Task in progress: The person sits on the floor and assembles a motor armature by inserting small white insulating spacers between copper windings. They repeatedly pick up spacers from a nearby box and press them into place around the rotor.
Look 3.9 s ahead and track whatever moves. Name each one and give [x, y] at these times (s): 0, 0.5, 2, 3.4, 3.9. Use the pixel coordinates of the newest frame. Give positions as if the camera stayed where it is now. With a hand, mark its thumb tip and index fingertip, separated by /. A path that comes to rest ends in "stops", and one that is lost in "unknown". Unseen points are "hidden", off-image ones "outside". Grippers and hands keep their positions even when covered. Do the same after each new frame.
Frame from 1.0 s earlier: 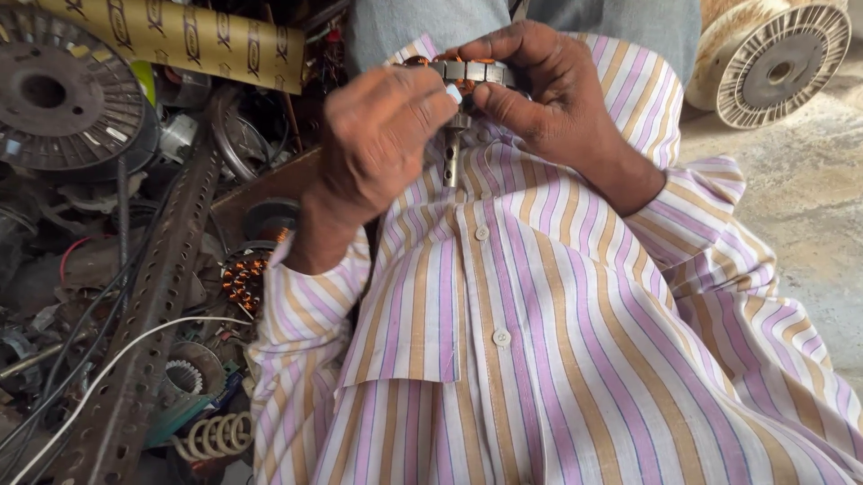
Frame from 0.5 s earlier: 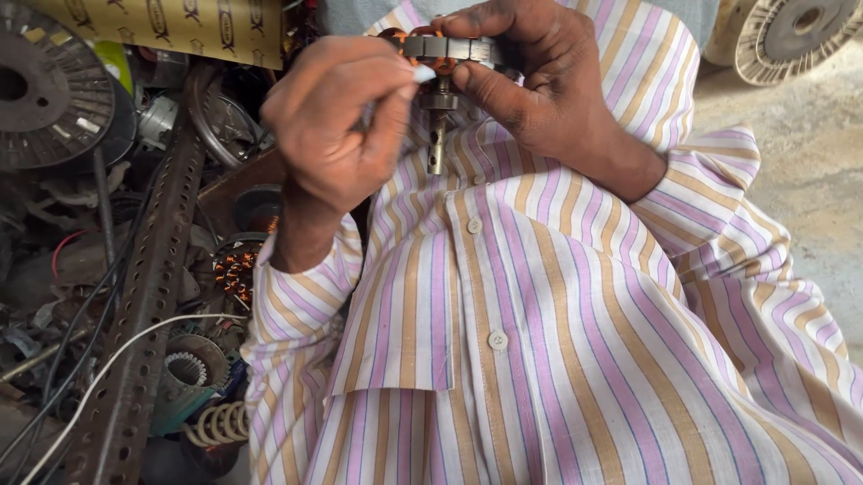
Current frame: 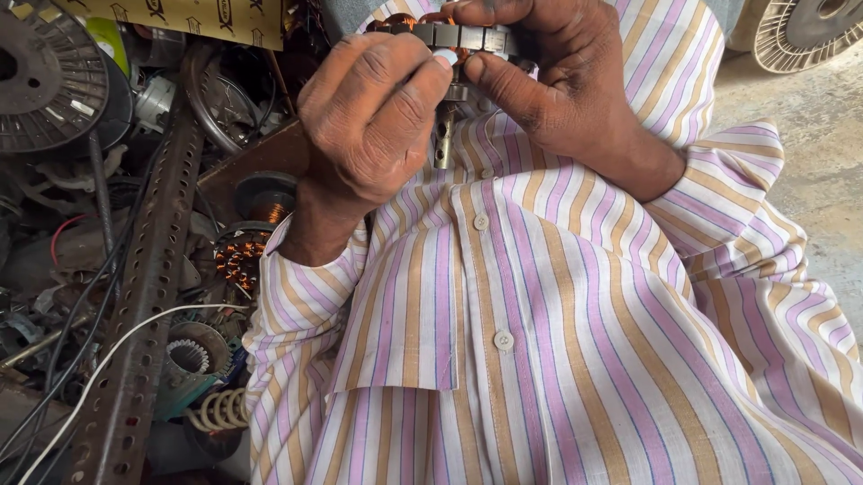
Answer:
motor armature with copper windings: [456, 38] [461, 36] [470, 23] [439, 30] [424, 78]
small white insulating spacer: [445, 57] [451, 59] [450, 26] [430, 24] hidden
left hand: [433, 67]/[442, 56] [428, 62]/[448, 61] [449, 43]/[454, 28] [431, 31]/[421, 24] [416, 95]/[387, 45]
right hand: [470, 65]/[474, 26] [472, 66]/[475, 27] [467, 53]/[473, 42] [449, 53]/[446, 21] [431, 108]/[438, 36]

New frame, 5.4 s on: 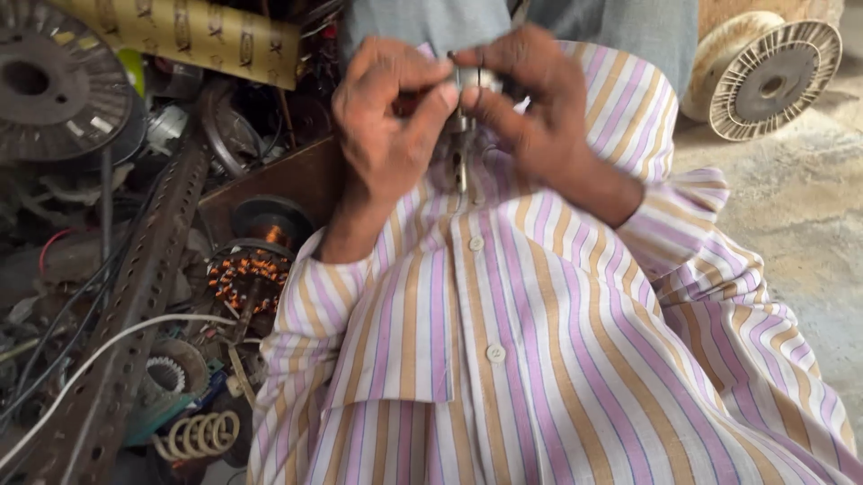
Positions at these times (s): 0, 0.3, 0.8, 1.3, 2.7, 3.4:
motor armature with copper windings: [464, 84] [450, 59] [458, 62] [467, 97] [457, 144] [487, 134]
left hand: [448, 85]/[439, 68] [429, 72]/[443, 54] [449, 74]/[461, 56] [457, 111]/[454, 79] unknown
right hand: [465, 96]/[465, 57] [458, 85]/[451, 33] [472, 89]/[462, 41] [486, 124]/[479, 83] [468, 154]/[458, 116] [527, 84]/[534, 60]

